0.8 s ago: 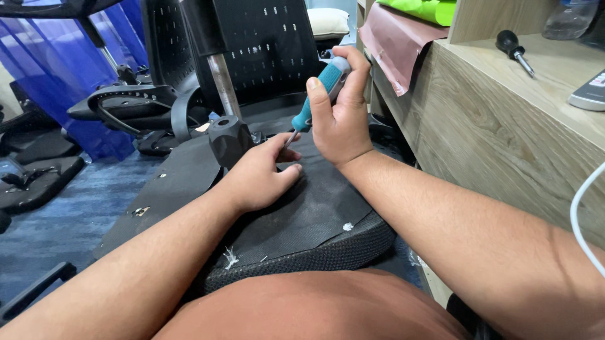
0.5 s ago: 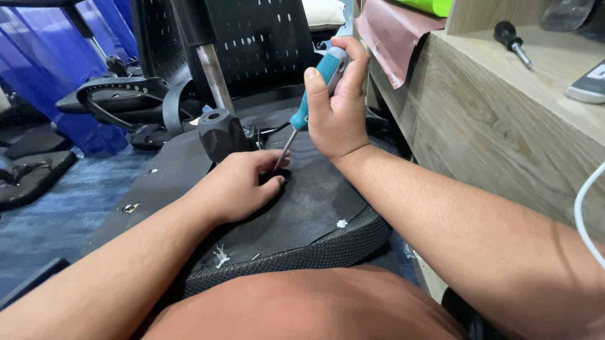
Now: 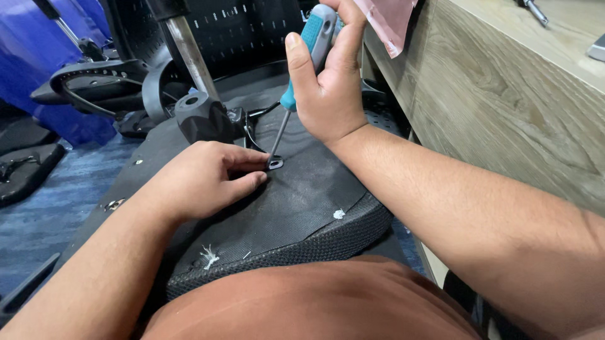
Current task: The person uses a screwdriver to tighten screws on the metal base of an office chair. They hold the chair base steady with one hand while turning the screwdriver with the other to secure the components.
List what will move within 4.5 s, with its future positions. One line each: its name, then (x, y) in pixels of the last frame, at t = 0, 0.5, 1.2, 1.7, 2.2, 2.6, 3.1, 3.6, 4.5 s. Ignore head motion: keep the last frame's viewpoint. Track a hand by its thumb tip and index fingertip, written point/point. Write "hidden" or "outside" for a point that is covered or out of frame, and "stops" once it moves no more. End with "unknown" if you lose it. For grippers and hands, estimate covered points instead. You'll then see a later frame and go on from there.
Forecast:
teal and grey screwdriver: (297, 83) (292, 55) (271, 43) (206, 23) (154, 6) outside outside outside outside
left hand: (260, 180)/(268, 160) (199, 109)/(188, 98) (214, 124)/(186, 84) (208, 125)/(183, 88) (203, 123)/(174, 85) (202, 122)/(172, 83) (197, 116)/(171, 78) stops
right hand: (290, 42)/(324, 9) (314, 22)/(338, 3) (299, 18)/outside outside unknown

